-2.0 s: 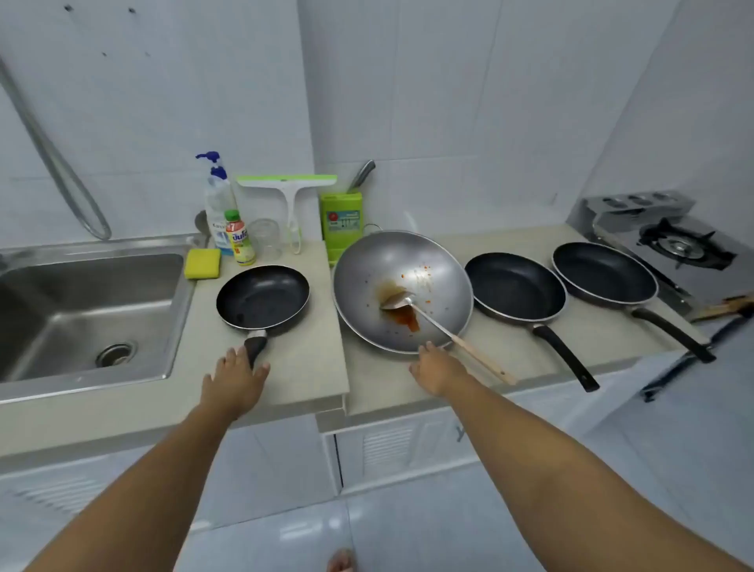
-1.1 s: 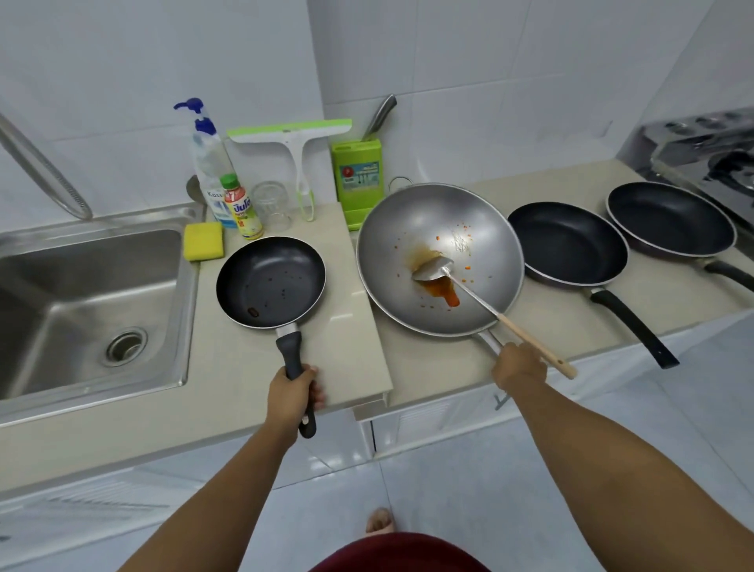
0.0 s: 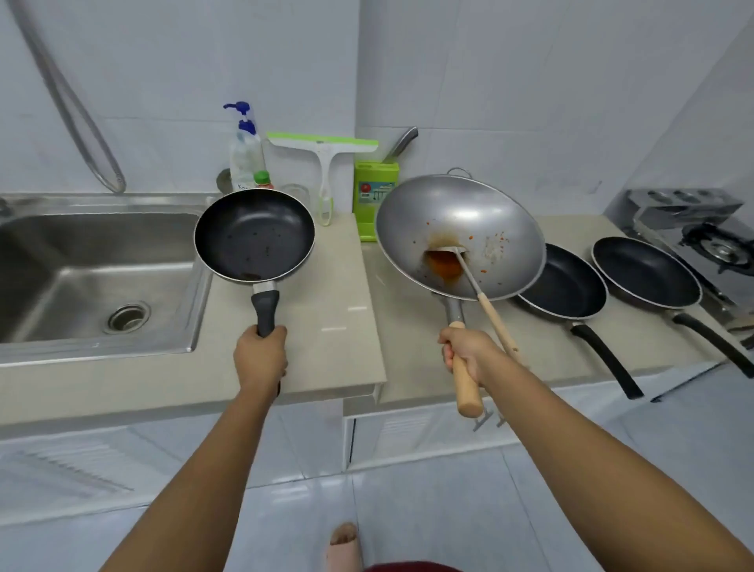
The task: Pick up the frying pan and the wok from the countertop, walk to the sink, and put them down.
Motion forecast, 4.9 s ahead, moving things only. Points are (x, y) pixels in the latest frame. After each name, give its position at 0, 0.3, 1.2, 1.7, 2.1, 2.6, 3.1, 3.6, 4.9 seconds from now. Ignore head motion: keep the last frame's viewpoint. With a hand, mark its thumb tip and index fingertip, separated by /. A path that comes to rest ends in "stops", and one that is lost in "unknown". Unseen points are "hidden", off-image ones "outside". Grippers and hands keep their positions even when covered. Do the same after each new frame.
small black frying pan: (254, 236) (180, 269) outside hidden hidden hidden hidden outside outside
steel wok with spatula: (459, 237) (424, 214) outside outside outside outside outside outside outside
left hand: (279, 333)/(277, 342) (234, 376)/(233, 388) outside unknown
right hand: (440, 345)/(443, 343) (427, 350)/(430, 355) outside outside outside outside outside outside outside

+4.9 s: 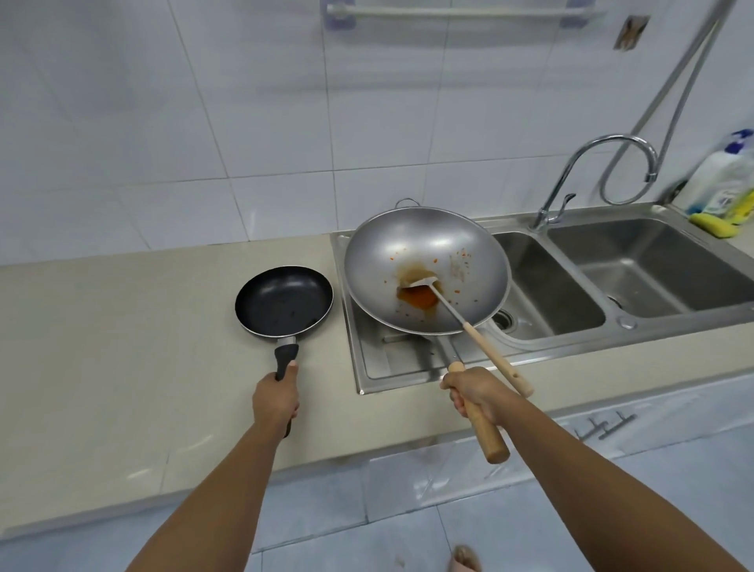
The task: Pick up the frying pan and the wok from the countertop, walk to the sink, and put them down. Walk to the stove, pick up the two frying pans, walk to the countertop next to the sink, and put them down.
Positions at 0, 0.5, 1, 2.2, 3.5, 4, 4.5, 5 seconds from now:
small black frying pan: (284, 302) (284, 299) (287, 322) stops
left hand: (292, 363)/(294, 385) (298, 361)/(295, 378) (333, 380)/(287, 360) outside outside outside outside outside
right hand: (446, 385)/(448, 390) (443, 382)/(448, 387) (463, 387)/(463, 382) outside outside outside outside outside

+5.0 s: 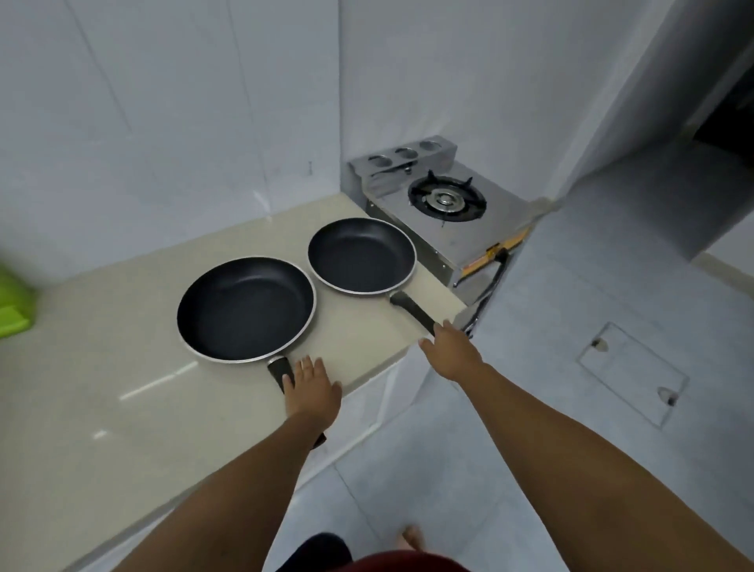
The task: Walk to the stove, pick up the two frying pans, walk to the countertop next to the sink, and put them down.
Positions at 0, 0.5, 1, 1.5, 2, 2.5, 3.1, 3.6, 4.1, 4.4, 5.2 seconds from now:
large black frying pan: (246, 309) (253, 307) (250, 310) (259, 309) (223, 376) (147, 535) outside hidden hidden hidden hidden
large black frying pan: (362, 256) (367, 256) (369, 256) (372, 251) (345, 256) (248, 332) outside outside hidden hidden hidden
left hand: (334, 379)/(315, 356) (302, 388)/(283, 382) (291, 368)/(290, 391) (312, 363)/(314, 381) (320, 420)/(328, 432) (290, 559)/(307, 571) outside outside unknown
right hand: (423, 336)/(438, 326) (422, 320)/(430, 313) (414, 329)/(420, 332) (418, 317)/(422, 323) (415, 316)/(418, 322) (369, 371)/(375, 374) outside outside outside unknown

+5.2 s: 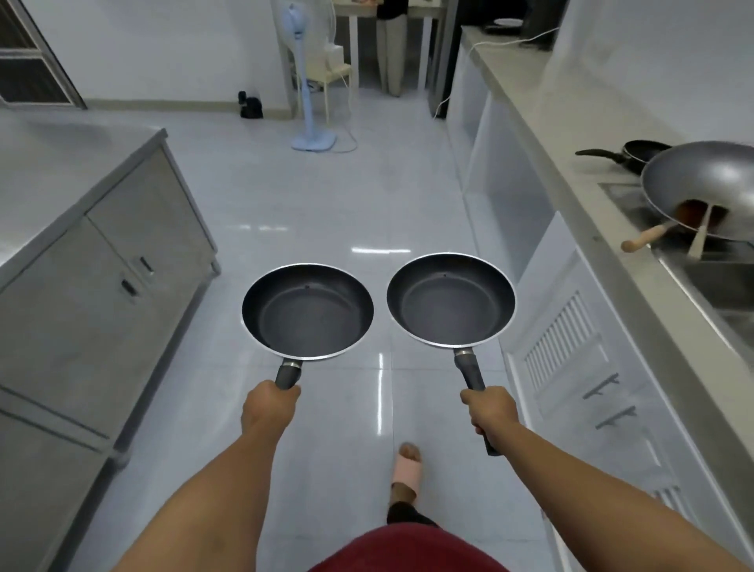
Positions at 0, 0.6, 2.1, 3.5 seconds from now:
large black frying pan: (307, 311) (355, 202) (486, 74) (572, 85)
large black frying pan: (451, 300) (461, 191) (554, 75) (599, 94)
left hand: (295, 389)/(286, 402) (351, 251)/(345, 262) (463, 104)/(457, 110) (537, 104)/(529, 107)
right hand: (468, 401)/(471, 407) (468, 256)/(470, 259) (528, 121)/(528, 123) (549, 123)/(546, 123)

